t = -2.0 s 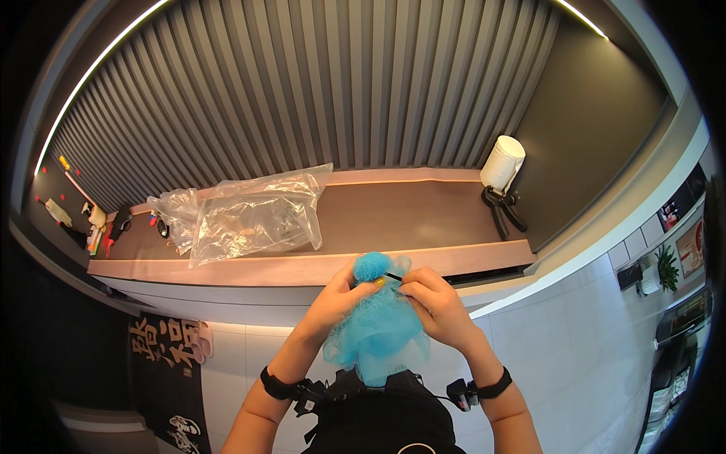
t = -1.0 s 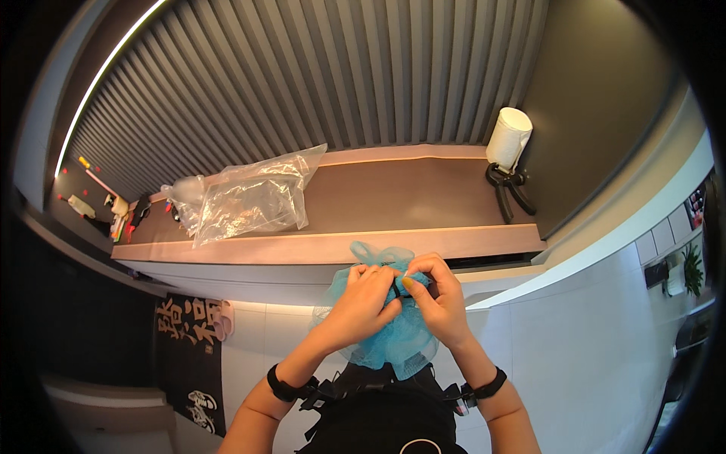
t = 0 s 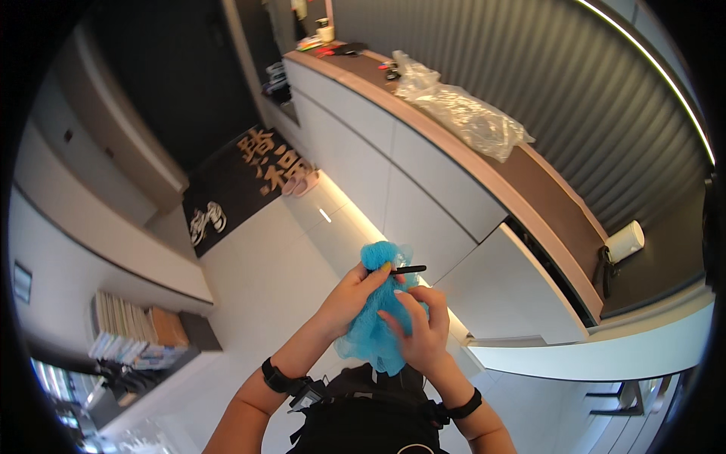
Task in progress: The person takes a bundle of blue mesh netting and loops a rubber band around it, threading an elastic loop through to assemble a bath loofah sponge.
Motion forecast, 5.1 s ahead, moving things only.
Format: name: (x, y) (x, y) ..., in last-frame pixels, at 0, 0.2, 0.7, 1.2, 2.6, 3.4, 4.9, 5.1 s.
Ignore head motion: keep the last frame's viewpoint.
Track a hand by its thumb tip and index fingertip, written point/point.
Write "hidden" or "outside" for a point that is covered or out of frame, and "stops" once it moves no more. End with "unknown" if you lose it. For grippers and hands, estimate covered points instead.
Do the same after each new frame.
blue mesh netting bundle: (380, 309) (325, 337) (277, 355) (283, 349) (280, 373) (302, 355) outside outside
black elastic band: (406, 270) (334, 295) (281, 324) (272, 318) (294, 349) (305, 322) (203, 436) (209, 445)
left hand: (386, 265)/(398, 265) (316, 294)/(332, 297) (261, 320)/(270, 330) (259, 310)/(268, 319) (270, 344)/(280, 352) (273, 324)/(290, 318) (196, 444)/(211, 448) (201, 450)/(208, 449)
right hand: (388, 313)/(399, 296) (339, 363)/(335, 350) (303, 363)/(293, 350) (312, 388)/(302, 385) (282, 398)/(289, 340) (318, 391)/(301, 356) (243, 436)/(214, 421) (196, 447)/(178, 435)

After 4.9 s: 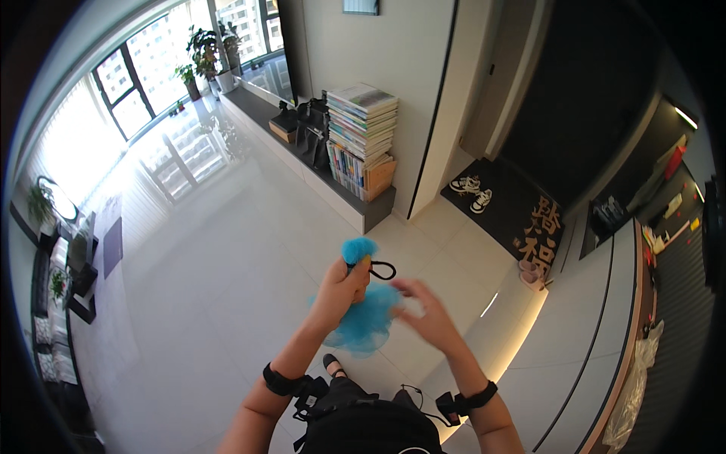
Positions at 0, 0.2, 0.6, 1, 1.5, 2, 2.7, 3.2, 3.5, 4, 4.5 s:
blue mesh netting bundle: (362, 304) (327, 296) (289, 235) (273, 160) (233, 125) (211, 106) (176, 101) (170, 96) (167, 93) (172, 87) (184, 81)
black elastic band: (381, 270) (359, 270) (302, 210) (278, 145) (235, 117) (215, 99) (181, 92) (175, 86) (171, 88) (175, 83) (188, 80)
left hand: (365, 260)/(364, 277) (347, 259)/(346, 266) (304, 215)/(306, 211) (283, 147)/(285, 149) (228, 119)/(234, 123) (211, 99)/(214, 101) (173, 99)/(175, 100) (169, 93)/(170, 94) (167, 90)/(168, 92) (173, 85)/(173, 87) (187, 79)/(189, 80)
right hand: (387, 312)/(393, 277) (358, 258)/(360, 232) (296, 195)/(297, 193) (276, 138)/(276, 137) (229, 112)/(229, 114) (211, 90)/(212, 90) (185, 83)/(188, 84) (181, 78)/(180, 80) (173, 83)/(175, 86) (176, 80)/(176, 82) (193, 76)/(192, 78)

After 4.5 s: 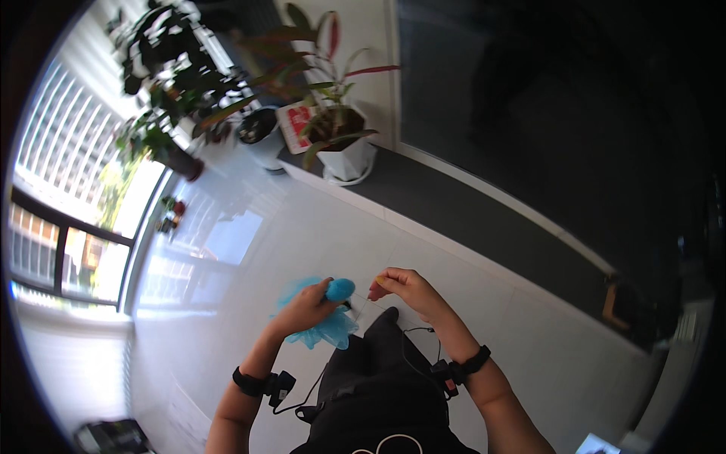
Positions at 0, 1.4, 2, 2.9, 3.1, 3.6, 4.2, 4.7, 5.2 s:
blue mesh netting bundle: (321, 313) (383, 222) (389, 224) (372, 245) (369, 249) (371, 250) stops
black elastic band: (346, 304) hidden hidden hidden hidden (382, 254) stops
gray drawer with white front: hidden (426, 233) (428, 232) (436, 256) stops
left hand: (338, 302)/(335, 288) (387, 230)/(392, 228) (390, 229)/(397, 226) (376, 246)/(384, 243) (373, 251)/(381, 247) (373, 249)/(381, 242) stops
right hand: (382, 280)/(375, 289) (456, 256)/(458, 245) (453, 244)/(458, 234) (443, 278)/(443, 272) (440, 282)/(440, 276) (438, 283)/(440, 276) (459, 274)/(460, 272) (456, 266)/(463, 261) (459, 265)/(462, 257)

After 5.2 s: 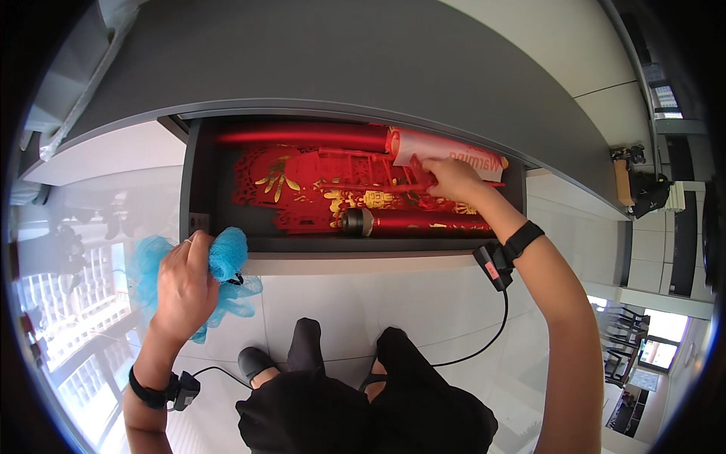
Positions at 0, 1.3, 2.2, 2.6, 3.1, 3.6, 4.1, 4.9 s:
red cord loop with gold tie: hidden hidden hidden hidden (303, 162) (291, 171) (324, 144) (394, 147)
left hand: (205, 269)/(207, 246) (209, 262)/(207, 241) (212, 275)/(214, 251) (221, 274)/(219, 247) (223, 267)/(217, 252) (220, 263)/(216, 244) (220, 260)/(215, 243) (216, 233)/(213, 200)
right hand: (431, 190)/(428, 169) (458, 153)/(454, 149) (375, 181)/(369, 181) (345, 207)/(339, 211) (309, 150)/(317, 154) (299, 154)/(302, 161) (336, 132)/(335, 131) (400, 144)/(392, 150)

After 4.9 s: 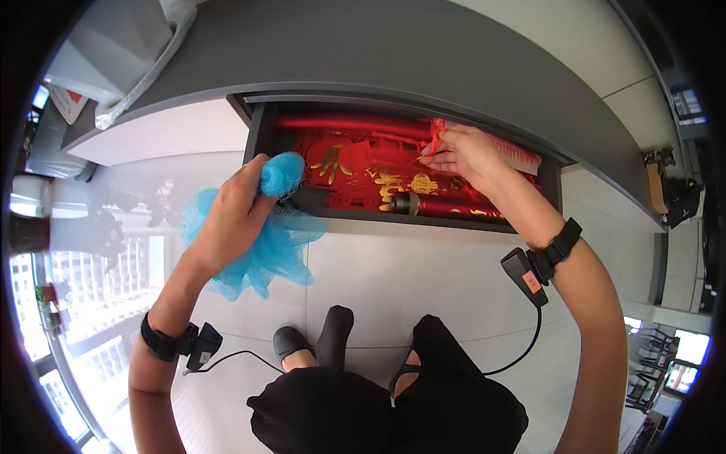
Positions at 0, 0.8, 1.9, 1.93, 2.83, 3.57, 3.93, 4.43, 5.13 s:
blue mesh netting bundle: (255, 229) (377, 178) (367, 178) (367, 177) (365, 173) (355, 175) (338, 170) (378, 187) (363, 215)
red cord loop with gold tie: (436, 136) (443, 143) (425, 149) (427, 149) (429, 148) (438, 151) (473, 152) (466, 153) (454, 160)
left hand: (273, 194)/(273, 166) (422, 165)/(415, 151) (415, 158)/(398, 151) (415, 158)/(398, 151) (419, 159)/(402, 148) (395, 158)/(382, 150) (385, 151)/(373, 145) (454, 177)/(424, 138) (411, 178)/(400, 162)
right hand: (440, 133)/(434, 139) (450, 140)/(443, 136) (432, 142)/(436, 156) (431, 142)/(435, 156) (438, 138)/(435, 151) (456, 141)/(455, 156) (483, 145)/(487, 164) (483, 148)/(476, 147) (454, 158)/(441, 151)

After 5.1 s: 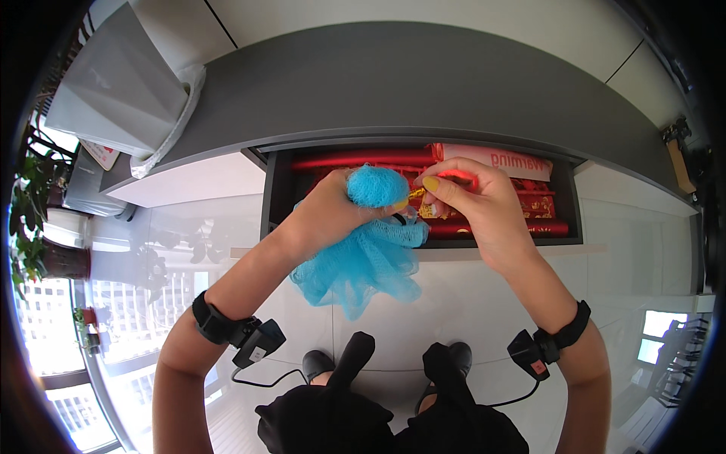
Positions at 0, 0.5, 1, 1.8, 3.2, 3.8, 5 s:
blue mesh netting bundle: (361, 244) (365, 244) (367, 240) (371, 246) (358, 248) (352, 240) (366, 258)
black elastic band: (396, 220) (404, 221) (405, 216) (406, 220) (402, 238) (396, 211) hidden
red cord loop with gold tie: (437, 184) (448, 172) (455, 169) (447, 172) (423, 222) (430, 190) (432, 204)
left hand: (399, 207)/(392, 192) (405, 211)/(398, 193) (412, 206)/(403, 193) (416, 210)/(406, 197) (412, 226)/(391, 205) (398, 196)/(395, 196) (414, 222)/(410, 218)
right hand: (430, 182)/(421, 178) (427, 187)/(418, 182) (438, 178)/(427, 175) (463, 161)/(456, 162) (430, 227)/(421, 221) (456, 207)/(434, 193) (453, 184)/(450, 211)

